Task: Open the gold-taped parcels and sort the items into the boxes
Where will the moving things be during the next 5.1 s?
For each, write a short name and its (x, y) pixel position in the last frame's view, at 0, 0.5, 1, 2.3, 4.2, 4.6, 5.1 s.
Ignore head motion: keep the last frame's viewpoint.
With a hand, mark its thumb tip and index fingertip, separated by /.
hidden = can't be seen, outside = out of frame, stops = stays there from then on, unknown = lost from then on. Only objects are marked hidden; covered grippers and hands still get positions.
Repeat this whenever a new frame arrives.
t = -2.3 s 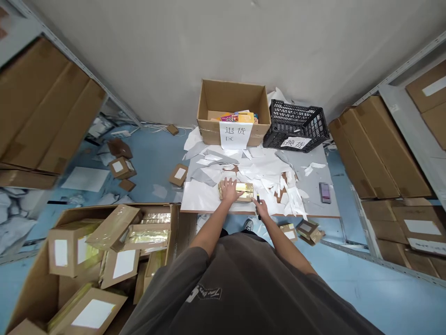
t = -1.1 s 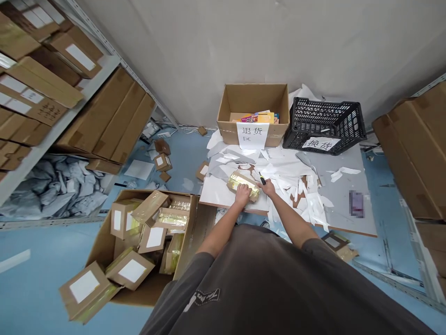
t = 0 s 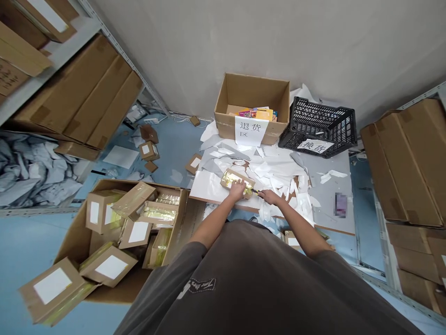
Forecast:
black and yellow utility knife: (259, 194) (258, 202) (258, 197) (258, 193) (246, 193) (248, 191) hidden
left hand: (242, 197)/(246, 185) (244, 195)/(246, 184) (244, 186)/(245, 175) (243, 188)/(240, 180) (233, 188)/(232, 184) (236, 194)/(235, 173) (238, 195)/(233, 173)
right hand: (255, 192)/(261, 198) (256, 199)/(261, 206) (256, 196)/(257, 200) (250, 187)/(258, 189) (242, 194)/(238, 186) (244, 188)/(242, 184) (235, 176)/(238, 176)

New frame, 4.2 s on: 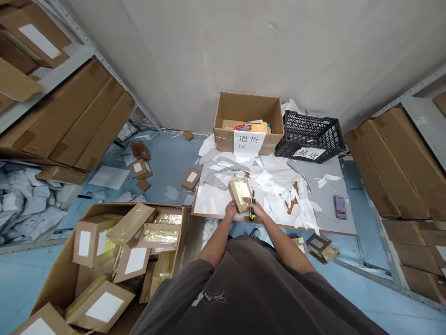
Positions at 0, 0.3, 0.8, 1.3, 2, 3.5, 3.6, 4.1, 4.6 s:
black and yellow utility knife: (252, 205) (255, 203) hidden hidden (268, 205) (262, 210) (260, 207) (260, 211) (264, 211)
left hand: (238, 201)/(236, 197) (242, 207)/(238, 185) (243, 207)/(237, 185) (243, 206)/(236, 185) (247, 206)/(241, 188) (245, 212)/(247, 196) (245, 212)/(248, 196) (245, 212)/(248, 197) (245, 205)/(247, 187)
right hand: (249, 206)/(244, 199) (250, 200)/(247, 196) (239, 188)/(242, 188) (246, 209)/(249, 205) (262, 203)/(266, 203) (259, 207)/(261, 212) (259, 207)/(261, 212) (258, 209)/(260, 215) (265, 207)/(263, 213)

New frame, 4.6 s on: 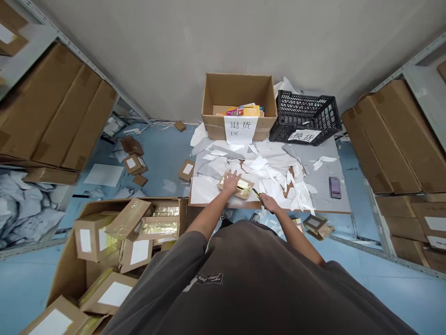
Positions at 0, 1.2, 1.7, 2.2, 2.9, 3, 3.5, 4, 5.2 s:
black and yellow utility knife: (259, 196) (265, 196) (250, 169) (252, 174) (253, 181) (253, 186) (251, 191) (255, 194) (262, 201)
left hand: (241, 192)/(242, 174) (241, 186)/(241, 178) (231, 191)/(229, 181) (229, 191)/(239, 185) (241, 199)/(238, 187) (241, 200)/(238, 187) (240, 202)/(241, 188) (240, 202)/(240, 183) (242, 195)/(240, 177)
right hand: (260, 193)/(258, 199) (259, 196)/(263, 195) (244, 169)/(250, 170) unknown

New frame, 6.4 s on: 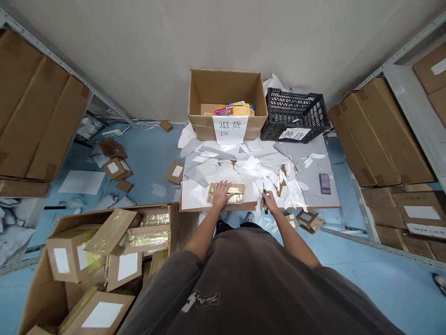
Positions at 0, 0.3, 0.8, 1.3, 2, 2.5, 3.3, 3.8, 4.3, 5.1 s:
small gold-taped cardboard parcel: (226, 193) (224, 193) (225, 192) (222, 182) (225, 184) (221, 185) (226, 183) (225, 183) (219, 187) (208, 185)
translucent white packing wrap: hidden hidden hidden hidden (220, 195) (220, 195) (226, 189) (226, 185) (237, 188) (252, 191)
left hand: (233, 192)/(231, 183) (233, 191)/(231, 182) (232, 190)/(231, 181) (216, 194)/(212, 187) (211, 191)/(216, 187) (218, 204)/(216, 190) (221, 204)/(216, 203) (217, 203)/(212, 203) (208, 206)/(205, 206) (203, 208)/(200, 204)
right hand: (263, 191)/(263, 193) (268, 188)/(265, 191) (238, 197)/(242, 190) (223, 171)/(230, 166) (233, 188)/(233, 188) (232, 189)/(235, 192) (224, 181)/(218, 169) (223, 184)/(218, 179) (212, 191)/(208, 176) (215, 180)/(212, 174)

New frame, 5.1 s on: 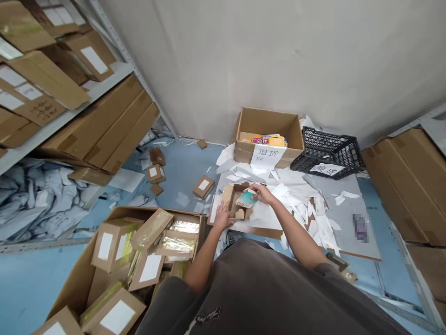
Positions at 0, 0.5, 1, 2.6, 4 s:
small gold-taped cardboard parcel: (237, 202) (250, 201) stops
teal and white product box: (247, 198) (273, 209) (269, 218) (277, 218) (287, 201)
left hand: (233, 223)/(230, 219) (277, 214)/(273, 208) (275, 216)/(269, 210) unknown
right hand: (252, 198)/(249, 192) (277, 211)/(274, 205) (278, 225)/(279, 216) (282, 226)/(282, 221) (302, 214)/(300, 201)

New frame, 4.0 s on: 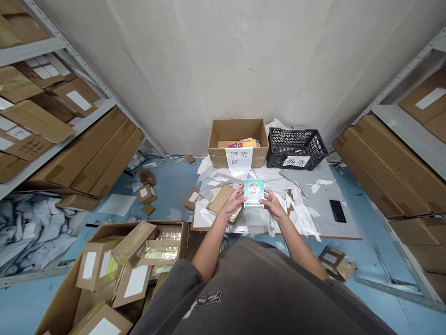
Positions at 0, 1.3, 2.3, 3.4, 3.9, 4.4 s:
teal and white product box: (254, 194) (267, 182) (251, 144) stops
left hand: (248, 198)/(244, 183) (271, 191)/(262, 176) (242, 134)/(238, 129) (256, 206)/(253, 198) (252, 222)/(255, 220) (253, 210)/(257, 207)
right hand: (259, 200)/(261, 190) (282, 191)/(282, 182) (256, 136)/(260, 136) (267, 203)/(267, 200) (266, 222)/(264, 217) (256, 210)/(255, 206)

